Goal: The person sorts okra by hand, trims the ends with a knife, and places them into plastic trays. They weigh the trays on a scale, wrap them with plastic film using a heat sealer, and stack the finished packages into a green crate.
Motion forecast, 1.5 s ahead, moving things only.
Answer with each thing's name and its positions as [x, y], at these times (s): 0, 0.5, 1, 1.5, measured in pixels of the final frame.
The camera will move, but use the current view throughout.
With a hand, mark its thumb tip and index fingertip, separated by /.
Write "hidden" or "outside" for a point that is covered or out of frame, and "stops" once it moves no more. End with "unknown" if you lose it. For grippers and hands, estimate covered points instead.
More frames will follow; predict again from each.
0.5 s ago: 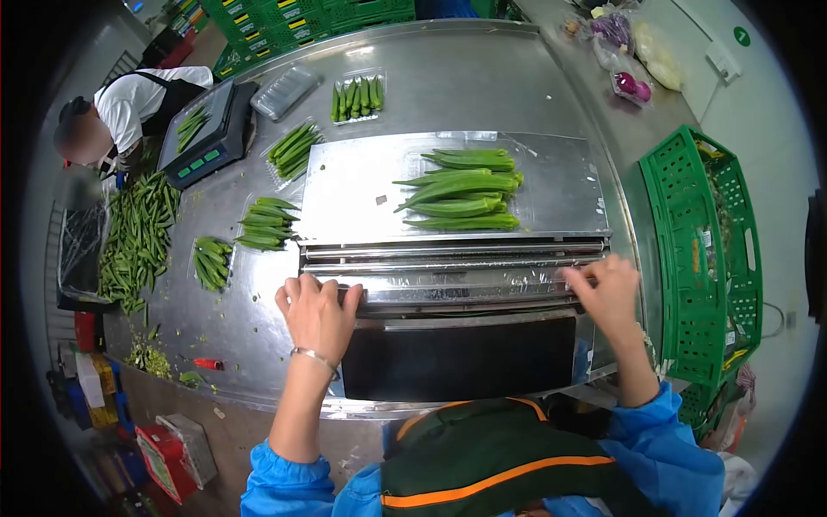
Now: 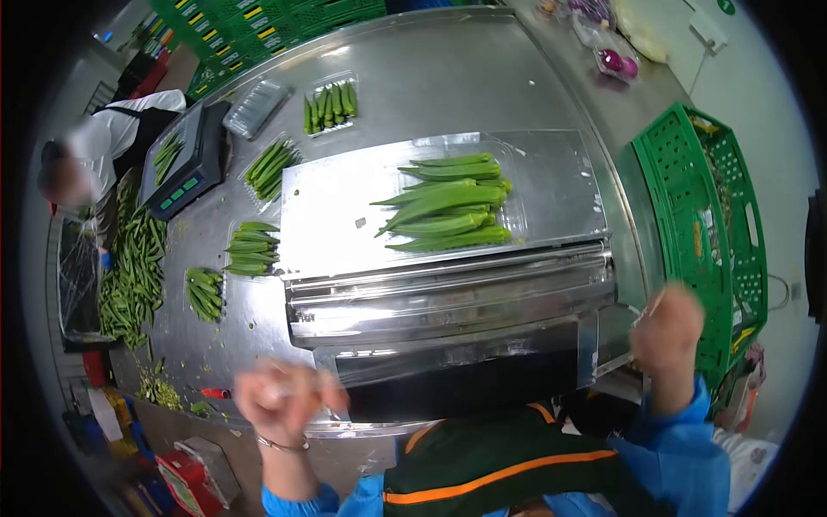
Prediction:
clear plastic tray of okra: [450, 202] [450, 202] [475, 384] [463, 390]
sheet of clear plastic film: [476, 343] [433, 188] [444, 370] [432, 395]
left hand: [251, 341]/[268, 365] [365, 155]/[381, 166] [362, 394]/[379, 377] [328, 389]/[343, 395]
right hand: [673, 295]/[676, 311] [498, 127]/[480, 144] [548, 340]/[527, 346] [566, 368]/[562, 386]

